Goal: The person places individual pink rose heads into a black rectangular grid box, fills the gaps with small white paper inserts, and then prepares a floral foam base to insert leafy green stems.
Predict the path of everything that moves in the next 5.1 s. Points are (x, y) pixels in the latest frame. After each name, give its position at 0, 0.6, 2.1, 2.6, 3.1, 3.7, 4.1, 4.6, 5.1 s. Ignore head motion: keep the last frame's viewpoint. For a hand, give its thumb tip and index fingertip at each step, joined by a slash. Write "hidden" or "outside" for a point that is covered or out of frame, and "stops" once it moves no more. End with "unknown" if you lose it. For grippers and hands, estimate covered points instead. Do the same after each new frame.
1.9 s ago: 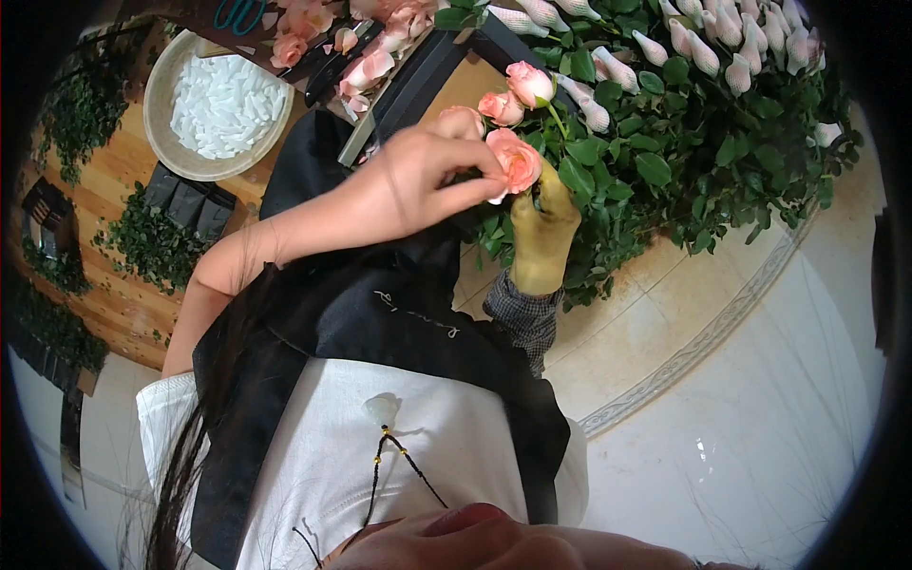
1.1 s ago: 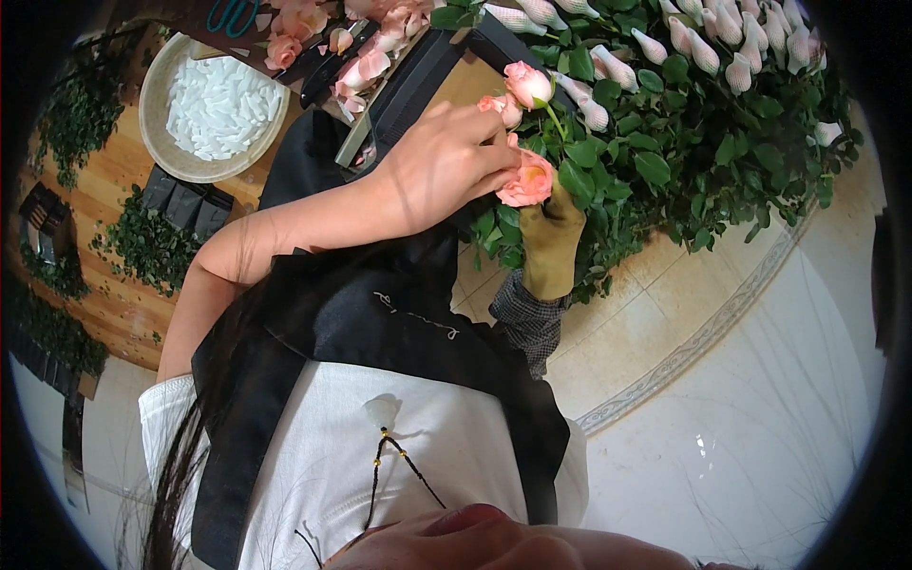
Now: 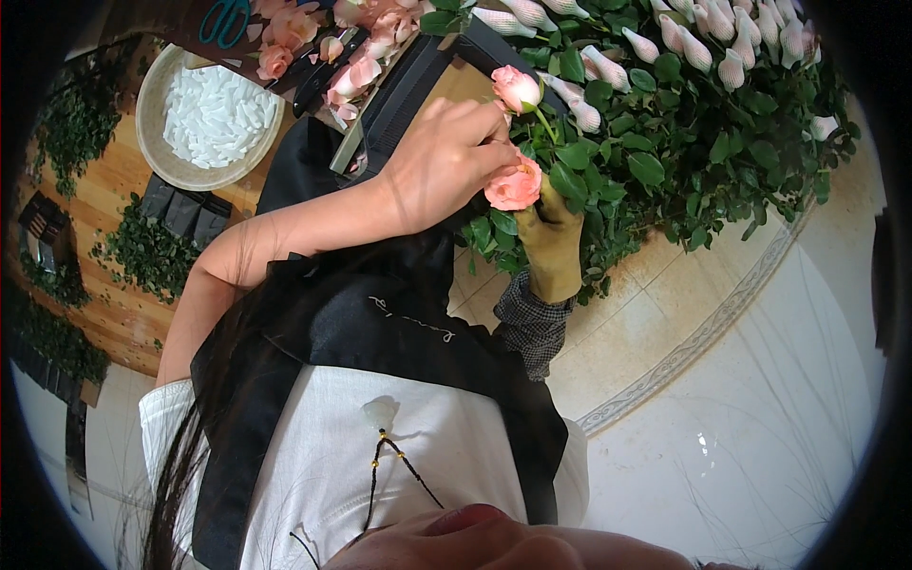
open pink rose: (514, 182) (512, 178) (521, 188) (517, 192) (516, 184) (519, 172) (507, 167) (505, 166) (480, 146)
left hand: (498, 173)/(508, 159) (439, 108)/(449, 89) (511, 177)/(534, 164) (521, 187)/(534, 173) (444, 106)/(422, 106) (499, 200)/(498, 188) (497, 192)/(494, 181) (505, 193)/(499, 184) (367, 85)/(369, 75)
right hand: (512, 192)/(522, 164) (514, 192)/(521, 165) (511, 201)/(522, 173) (513, 201)/(523, 169) (513, 197)/(521, 173) (514, 187)/(523, 165) (494, 181)/(511, 154) (498, 181)/(515, 157) (494, 170)/(499, 151)

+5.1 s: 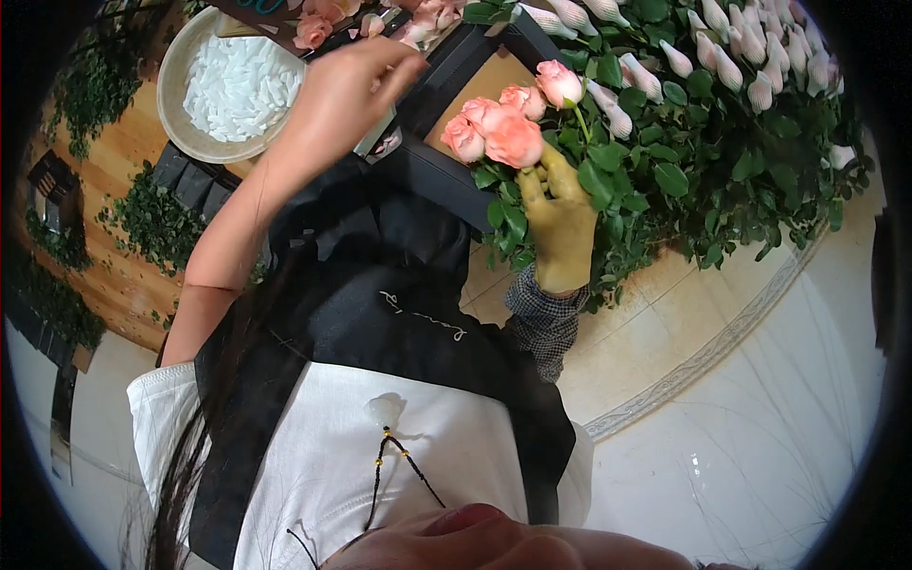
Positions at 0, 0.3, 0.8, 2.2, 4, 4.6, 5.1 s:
open pink rose: (513, 140) (518, 118) (522, 109) (492, 98) (502, 73) (485, 66) (499, 68)
pale pink rosebud: (559, 84) (559, 84) (559, 84) (559, 84) (559, 84) (559, 84) (538, 71)
left hand: (409, 63)/(411, 54) (486, 104)/(487, 93) (438, 81)/(452, 69) (477, 150)/(479, 136) (419, 32)/(409, 8) (494, 80)/(482, 38) (492, 87)/(485, 46)
right hand: (525, 165)/(532, 146) (519, 156)/(522, 146) (526, 144)/(545, 125) (494, 133)/(504, 116) (508, 102)/(521, 82) (527, 95)/(544, 79) (533, 85)/(542, 85)

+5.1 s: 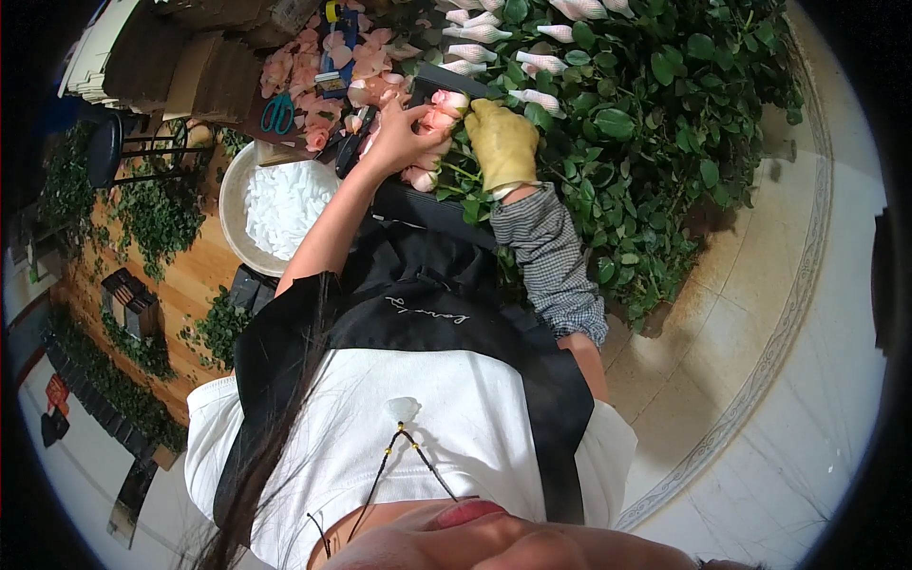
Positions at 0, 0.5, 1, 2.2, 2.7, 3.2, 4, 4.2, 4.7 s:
left hand: (443, 136)/(429, 111) (433, 140)/(422, 114) (410, 134)/(401, 115) (424, 172)/(406, 148) (365, 139)/(367, 134) (215, 82)/(184, 82) (435, 144)/(411, 134) (433, 142)/(416, 97) (422, 181)/(441, 116)
right hand: (465, 118)/(476, 117) (455, 127)/(451, 104) (448, 155)/(457, 150) (441, 149)/(455, 149) (434, 169)/(457, 159) (441, 168)/(461, 150) (454, 148)/(452, 145) (453, 142)/(461, 142) (435, 232)/(426, 199)

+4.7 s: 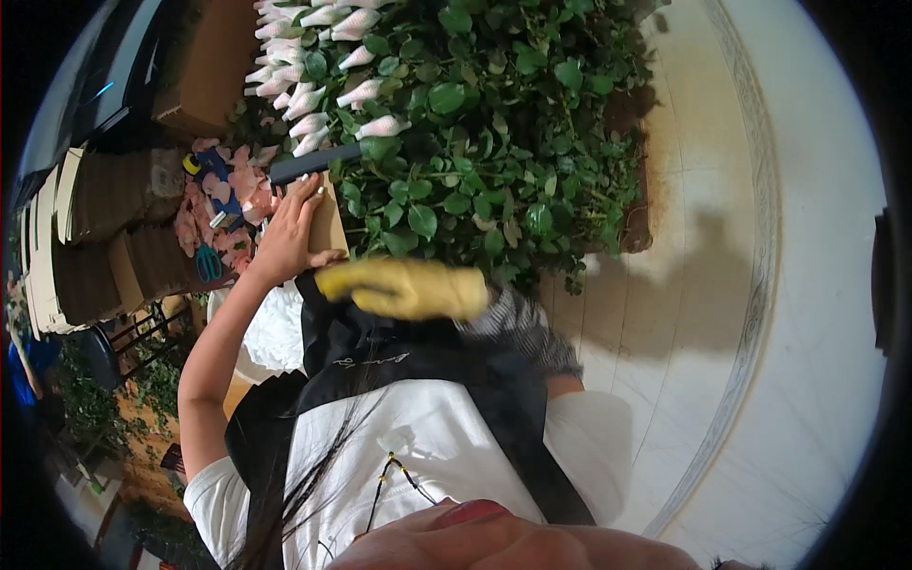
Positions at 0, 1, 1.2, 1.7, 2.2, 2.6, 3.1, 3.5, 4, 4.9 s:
brown cardboard insert: (326, 221) (326, 197) (336, 214) (321, 191) (318, 194) hidden hidden hidden hidden hidden
black rose packaging box: (328, 235) (321, 222) (326, 229) (343, 218) (350, 223) (352, 224) (339, 212) (338, 220) stops
black stapler: (262, 261) (262, 261) (262, 261) (262, 261) (262, 261) (262, 261) (262, 261) (261, 243) (255, 257) (297, 253)
left hand: (338, 251)/(319, 190) (330, 219)/(325, 187) (343, 238)/(326, 188) (330, 255)/(335, 200) (329, 243)/(330, 197) (334, 235)/(321, 182) (307, 229)/(276, 215) (265, 252)/(260, 249) (259, 261)/(266, 252) (308, 294)/(288, 263)
right hand: (358, 293)/(336, 271) (351, 249)/(346, 179) (355, 276)/(351, 258) (325, 186)/(323, 162) (350, 169)/(352, 164) (371, 184)/(367, 170) (353, 236)/(317, 201) (352, 234)/(325, 205) (350, 230)/(325, 204) (347, 227)/(323, 202)

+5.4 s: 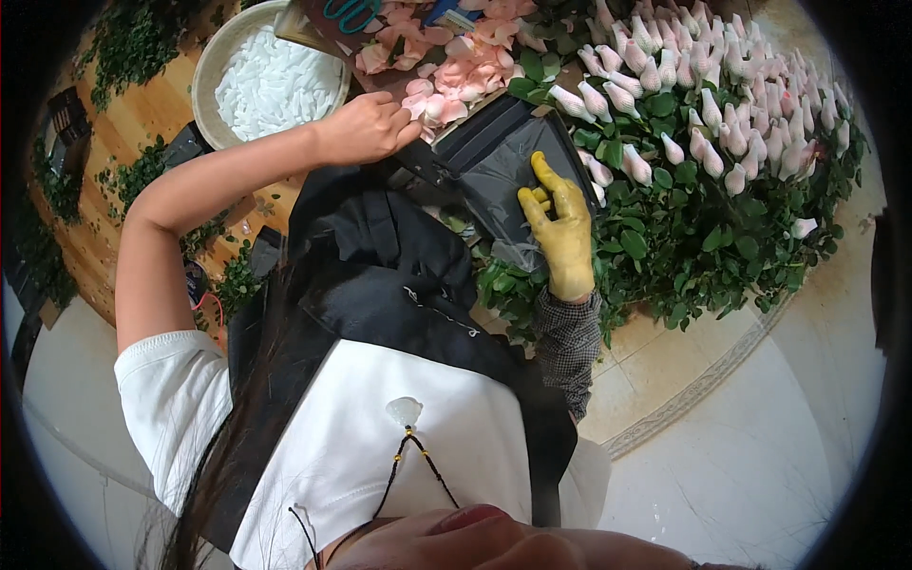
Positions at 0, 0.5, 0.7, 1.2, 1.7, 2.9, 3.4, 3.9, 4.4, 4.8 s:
black rose packaging box: (516, 180) (518, 176) (524, 181) (547, 206) (520, 185) stops
black stapler: (423, 157) (476, 101) (477, 105) (566, 269) (526, 242) (412, 106) (404, 89) (416, 88) stops
left hand: (379, 137)/(402, 121) (473, 110)/(459, 127) (475, 111)/(456, 122) (510, 241)/(571, 209) (517, 193)/(530, 187) (398, 133)/(395, 90) (374, 92)/(379, 60) (350, 76)/(360, 61) (393, 27)/(396, 30) (451, 62)/(440, 75)
right hand: (523, 197)/(538, 158) (515, 197)/(527, 163) (517, 198)/(530, 164) (532, 279)/(525, 269) (509, 264)/(518, 248) (502, 71)/(520, 44) (438, 47)/(439, 54) (517, 206)/(521, 243) (471, 12)/(447, 23) (401, 99)/(385, 107)

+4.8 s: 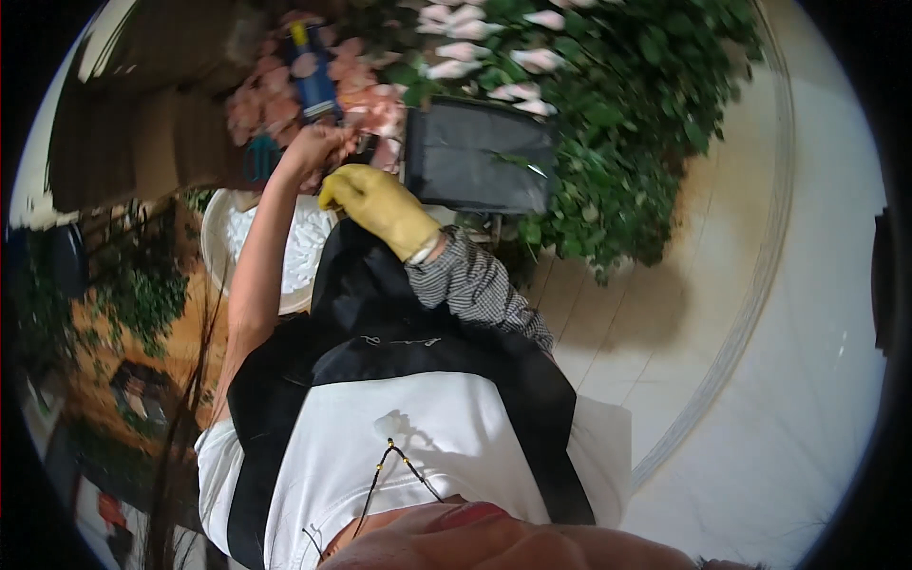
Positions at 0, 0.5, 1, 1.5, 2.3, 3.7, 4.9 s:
black rose packaging box: (479, 157) (479, 157) (479, 157) (469, 157) (468, 149) (654, 286) (650, 263)
left hand: (358, 127)/(362, 141) (555, 136)/(540, 130) (564, 113)/(559, 99) (464, 201)/(520, 192) (529, 161)/(519, 145) (606, 273)/(621, 184) (568, 301)/(610, 190)
right hand: (340, 187)/(338, 200) (603, 200)/(577, 201) (590, 195)/(567, 200) (595, 186)/(570, 186) (510, 211)/(495, 212) (617, 267)/(605, 248) (672, 231)/(667, 214)

